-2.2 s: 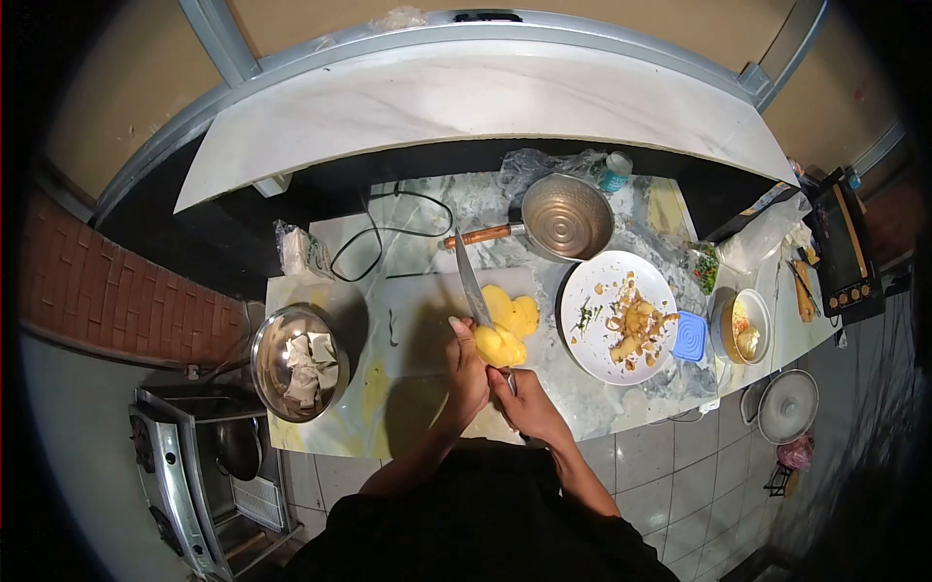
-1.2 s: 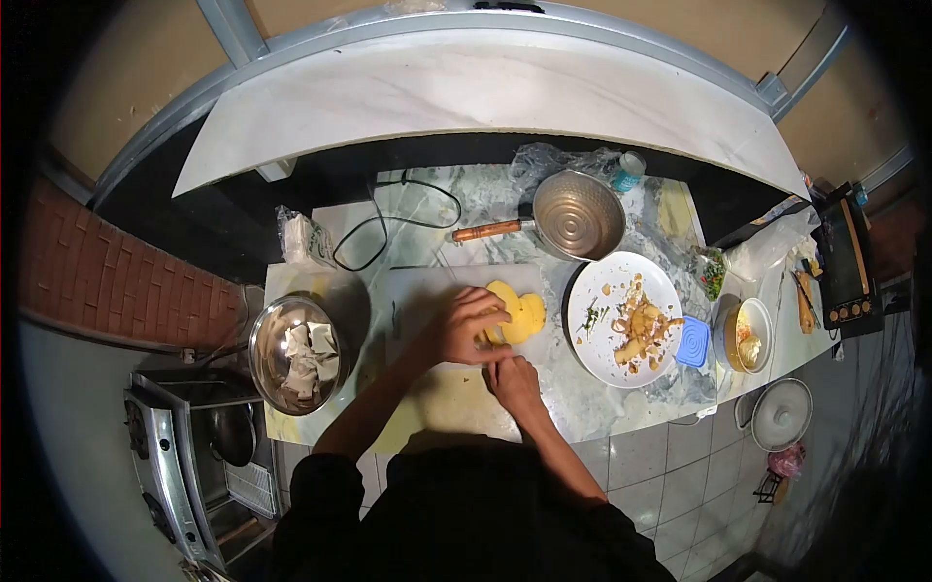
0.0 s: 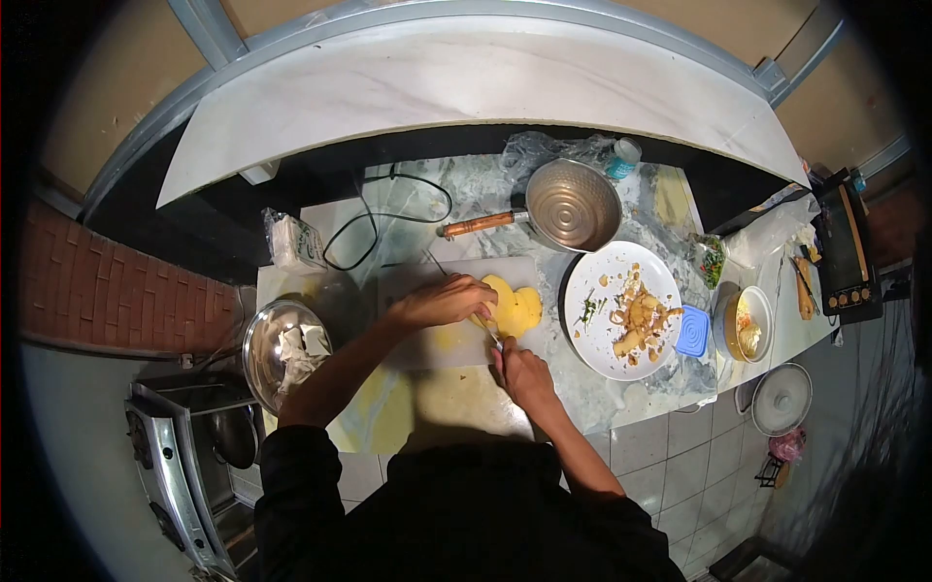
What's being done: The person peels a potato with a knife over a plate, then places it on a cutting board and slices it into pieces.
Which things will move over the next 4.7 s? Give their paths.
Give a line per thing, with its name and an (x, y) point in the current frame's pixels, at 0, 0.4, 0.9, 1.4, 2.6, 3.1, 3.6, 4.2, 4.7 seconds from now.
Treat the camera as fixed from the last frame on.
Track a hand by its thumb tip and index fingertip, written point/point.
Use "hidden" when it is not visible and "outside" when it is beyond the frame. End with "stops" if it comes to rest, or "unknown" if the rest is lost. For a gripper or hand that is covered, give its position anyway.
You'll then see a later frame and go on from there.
oval peeled potato piece: (482, 308) (481, 307) (472, 285) (428, 296) (439, 310) stops
left hand: (486, 314)/(491, 304) (481, 313)/(485, 303) (473, 291)/(476, 280) (423, 295)/(416, 279) (427, 301)/(421, 292) (463, 364)/(449, 333) (443, 336)/(431, 327) (460, 345)/(447, 327) (470, 351)/(459, 324)
right hand: (494, 353)/(509, 351) (491, 350)/(506, 351) (488, 351)/(503, 351) (505, 369)/(516, 369) (505, 367)/(517, 368) (498, 369)/(507, 370) (498, 372)/(504, 371) stops

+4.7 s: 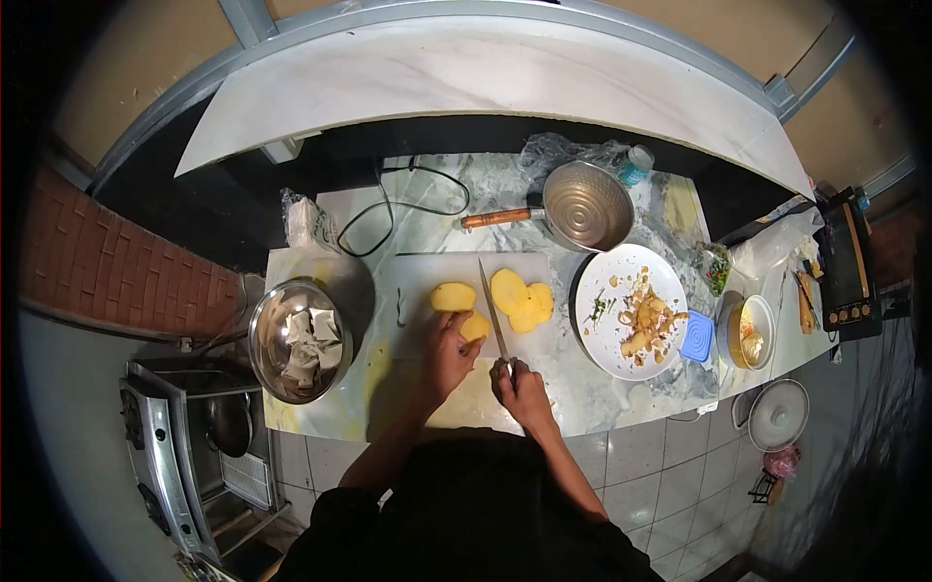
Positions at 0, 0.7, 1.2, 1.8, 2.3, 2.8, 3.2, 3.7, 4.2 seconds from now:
large kitchen knife: (495, 320) (495, 319) (497, 323) (504, 315) (514, 304) (520, 309) (525, 310) (549, 304) (540, 304)
thick peeled potato piece: (473, 327) (477, 329) (479, 334) (478, 326) (484, 318) (491, 325) (493, 326) (499, 334) (500, 338)
left hand: (481, 342)/(472, 315) (483, 343)/(471, 310) (486, 352)/(473, 317) (478, 328)/(474, 313) (477, 321)/(483, 302) (487, 331)/(485, 293) (479, 322)/(476, 288) (490, 334)/(487, 312) (491, 338)/(498, 314)
right hand: (504, 371)/(509, 368) (500, 368)/(509, 366) (504, 370)/(510, 369) (507, 370)/(512, 366) (514, 367)/(515, 371) (517, 377)/(519, 379) (518, 379)/(521, 380) (529, 376)/(532, 375) (529, 379)/(532, 380)

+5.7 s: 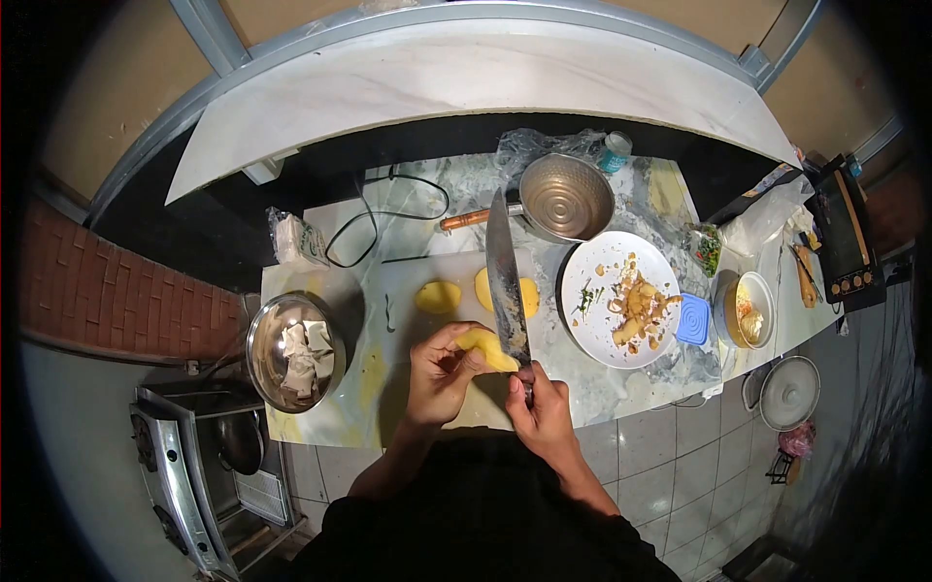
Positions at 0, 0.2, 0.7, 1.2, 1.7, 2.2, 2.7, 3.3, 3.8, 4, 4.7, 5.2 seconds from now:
large kitchen knife: (508, 298) (494, 313) (507, 298) (508, 293) (501, 302) (497, 299) (514, 294) (509, 297) (512, 294) (515, 292) (503, 295) (497, 294)
thick peeled potato piece: (488, 348) (470, 335) (488, 343) (491, 337) (493, 332) (494, 344) (496, 339) (489, 341) (490, 337) (492, 329) (490, 340) (485, 336)
left hand: (481, 351)/(481, 329) (459, 334)/(467, 317) (475, 345)/(480, 324) (471, 338)/(481, 320) (473, 333)/(484, 315) (480, 341)/(486, 322) (480, 333)/(487, 310) (471, 332)/(477, 322) (470, 323)/(477, 313) (476, 319)/(489, 300) (478, 334)/(476, 316) (469, 328)/(468, 310)

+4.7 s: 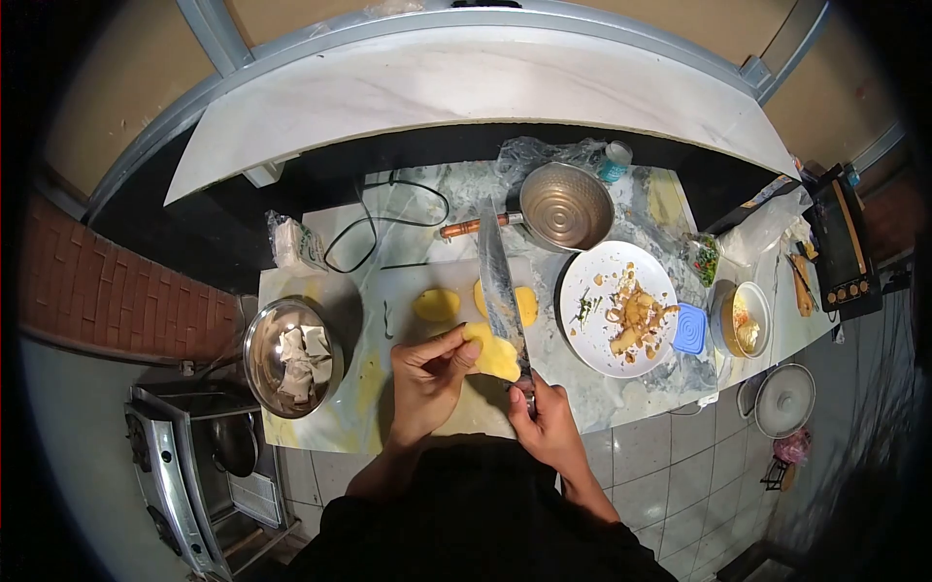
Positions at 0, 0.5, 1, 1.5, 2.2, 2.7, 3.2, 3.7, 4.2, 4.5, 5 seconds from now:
large kitchen knife: (504, 306) (498, 304) (500, 304) (499, 303) (490, 302) (484, 310) (481, 313) (480, 311) (475, 321) stops
thick peeled potato piece: (491, 351) (486, 347) (494, 347) (489, 336) (458, 324) (448, 330) stops
small potato slice: hidden hidden hidden (503, 358) (487, 327) (485, 335) (475, 334) hidden hidden hidden hidden
left hand: (479, 345)/(477, 326) (470, 338)/(469, 320) (480, 341)/(480, 324) (477, 334)/(482, 321) (446, 316)/(449, 308) (446, 327)/(441, 311) (455, 336)/(448, 319) (461, 349)/(460, 327) (470, 349)/(468, 328) (472, 346)/(471, 330) unknown
right hand: (506, 395)/(510, 390) (501, 394)/(505, 390) (508, 392)/(511, 383) (504, 387)/(503, 380) (489, 342)/(487, 363) (488, 349)/(490, 364) (480, 351)/(485, 360) (482, 347)/(494, 347) (482, 367)/(491, 361) stops

